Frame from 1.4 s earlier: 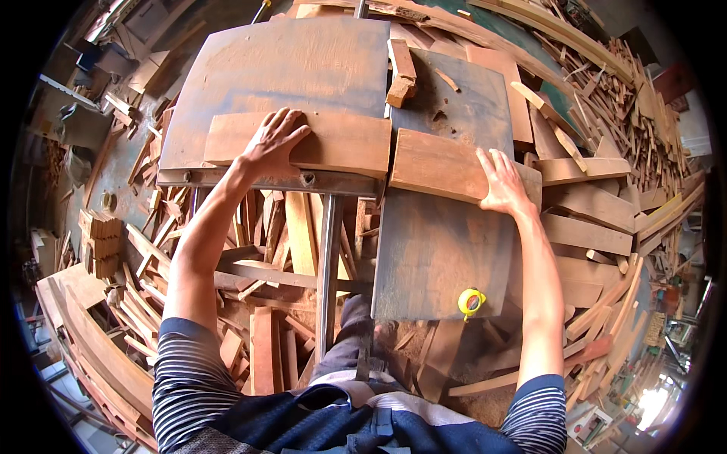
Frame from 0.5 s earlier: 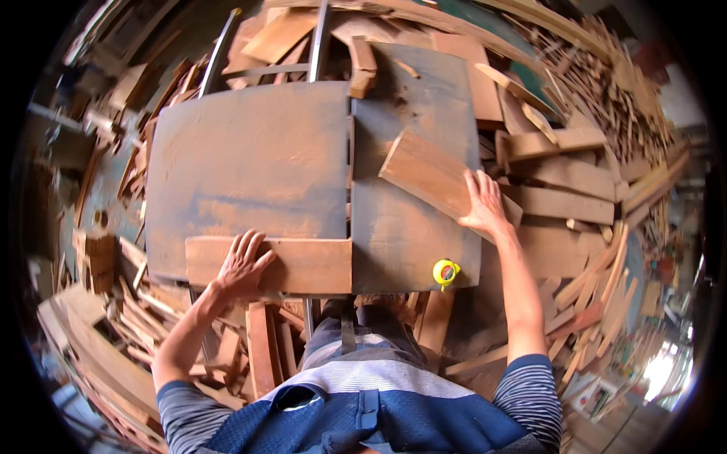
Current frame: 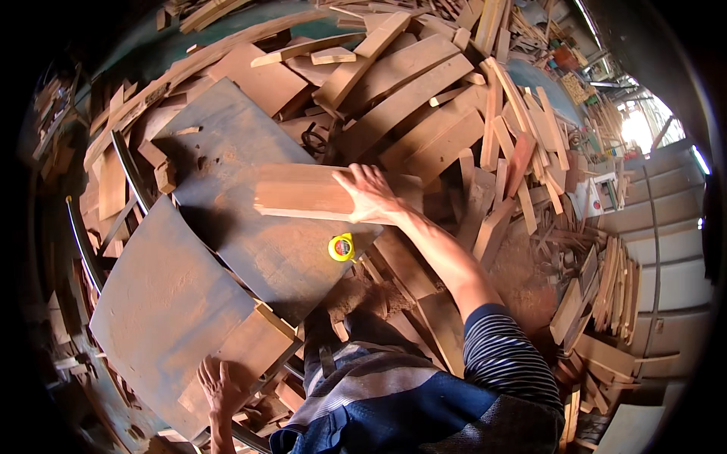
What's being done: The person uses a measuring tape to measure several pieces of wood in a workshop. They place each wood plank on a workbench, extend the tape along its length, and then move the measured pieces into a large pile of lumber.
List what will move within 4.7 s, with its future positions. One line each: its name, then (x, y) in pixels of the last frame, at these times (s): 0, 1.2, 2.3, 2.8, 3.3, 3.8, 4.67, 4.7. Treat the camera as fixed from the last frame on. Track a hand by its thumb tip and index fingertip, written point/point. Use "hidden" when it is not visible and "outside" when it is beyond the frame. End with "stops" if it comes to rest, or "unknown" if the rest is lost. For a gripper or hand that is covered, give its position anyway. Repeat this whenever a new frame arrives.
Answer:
short cut wooden block: (239, 361) (348, 308) (377, 304) (440, 254) (444, 296) (436, 315) (418, 336) (419, 335)
short cut wooden block: (335, 193) (418, 367) (484, 335) (484, 335) hidden hidden hidden hidden
left hand: (240, 387)/(224, 365) (323, 361)/(321, 308) (360, 351)/(358, 307) (424, 276)/(416, 243) (414, 317)/(404, 292) (383, 338)/(365, 321) (414, 316)/(402, 296) (418, 311)/(405, 292)
right hand: (357, 219)/(337, 172) (399, 377)/(410, 372) (432, 282)/(435, 275) (454, 270)/(461, 256) (441, 305)/(460, 292) (436, 307)/(450, 298) (416, 349)/(418, 345) (418, 348)/(420, 344)

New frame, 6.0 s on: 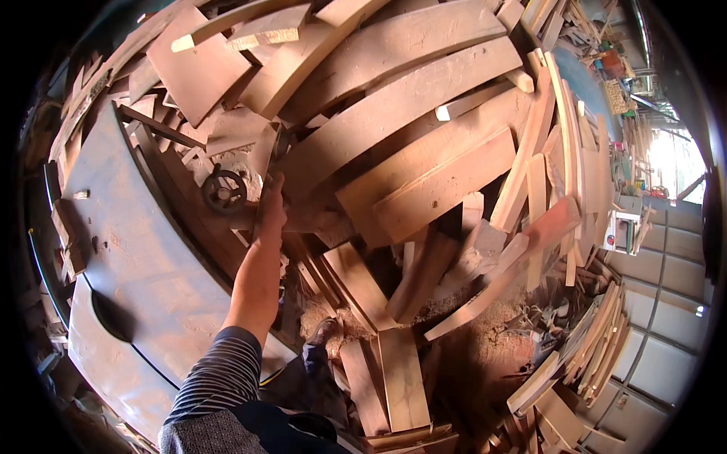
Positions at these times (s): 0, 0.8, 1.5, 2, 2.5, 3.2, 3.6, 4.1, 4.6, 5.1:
long thick wooden plank: (398, 111) (400, 115) (412, 242) (384, 319) (410, 311) (377, 352) (368, 383) (305, 392) (215, 407) (189, 381)
left hand: (282, 175)/(281, 179) (295, 184)/(297, 178) (344, 319)/(317, 306) (347, 388)/(343, 370) (365, 401)/(362, 403) (365, 326)/(389, 335) (378, 370)/(397, 369) (250, 412)/(253, 415) (187, 413)/(186, 404) (181, 407)/(186, 397)
right hand: (352, 410)/(357, 407) (347, 415)/(349, 412) (391, 359)/(380, 346) (370, 375)/(368, 347) (391, 381)/(413, 356) outside outside (546, 445)/(562, 427) (400, 407)/(393, 363) (255, 380)/(257, 336)

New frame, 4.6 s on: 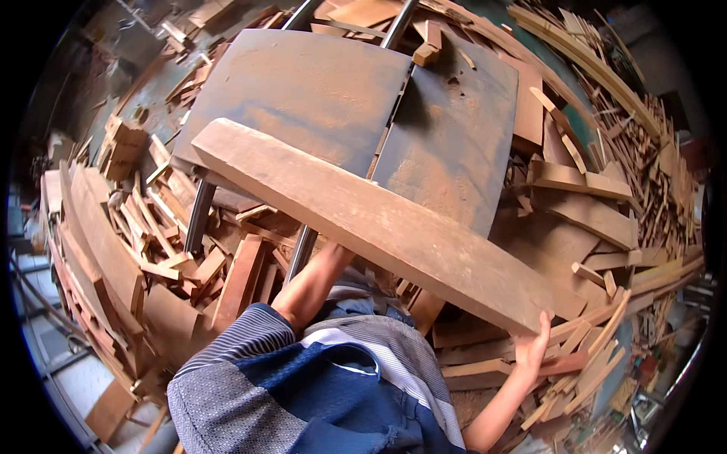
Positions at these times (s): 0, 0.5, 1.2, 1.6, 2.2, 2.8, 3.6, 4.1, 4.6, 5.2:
long thick wooden plank: (369, 221) (373, 190) (374, 173) (363, 166) (363, 166) (365, 170) (354, 199) stops
yellow tape measure: (455, 235) (455, 235) (455, 235) (441, 232) (436, 271) (414, 327) (430, 284) (380, 244) (456, 249) (511, 263)
left hand: (352, 191)/(369, 189) (348, 183)/(361, 187) (358, 253)/(355, 250) (368, 247)/(362, 234) (365, 233)/(368, 209) (439, 211)/(465, 176) (426, 242)/(446, 214) (370, 237)/(368, 240) (208, 138)/(207, 137) (208, 132)/(207, 135)
right hand: (546, 317)/(538, 306) (545, 238)/(537, 230) (504, 218)/(508, 214) (432, 241)/(444, 221) (448, 261)/(442, 251) (434, 326)/(419, 315) (440, 286)/(435, 275) (374, 245)/(376, 229) (452, 262)/(457, 237) (505, 276)/(510, 254)

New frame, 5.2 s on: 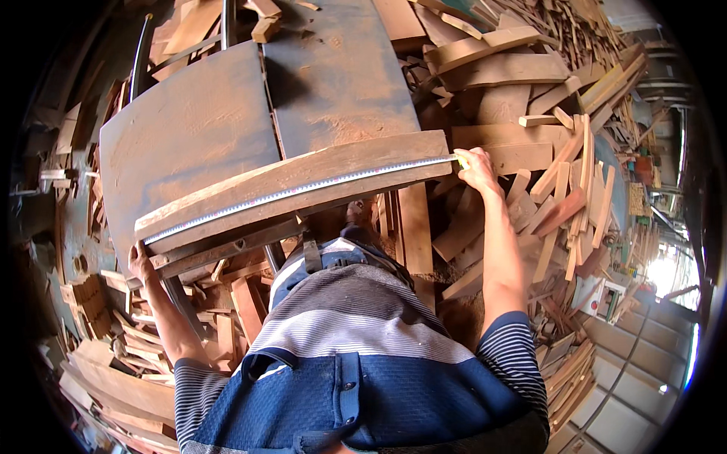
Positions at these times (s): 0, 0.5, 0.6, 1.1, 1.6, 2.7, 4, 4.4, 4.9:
yellow tape measure: (462, 160) (460, 160) (460, 160) (433, 165) (364, 168) (304, 197) (303, 194) (305, 209) (309, 239)
right hand: (465, 172)/(457, 150) (461, 172)/(456, 153) (461, 172)/(457, 153) (429, 177)/(432, 153) (358, 182)/(359, 164) (282, 180)/(291, 182) (286, 177)/(294, 178) (288, 191)/(297, 194) (290, 220)/(299, 223)

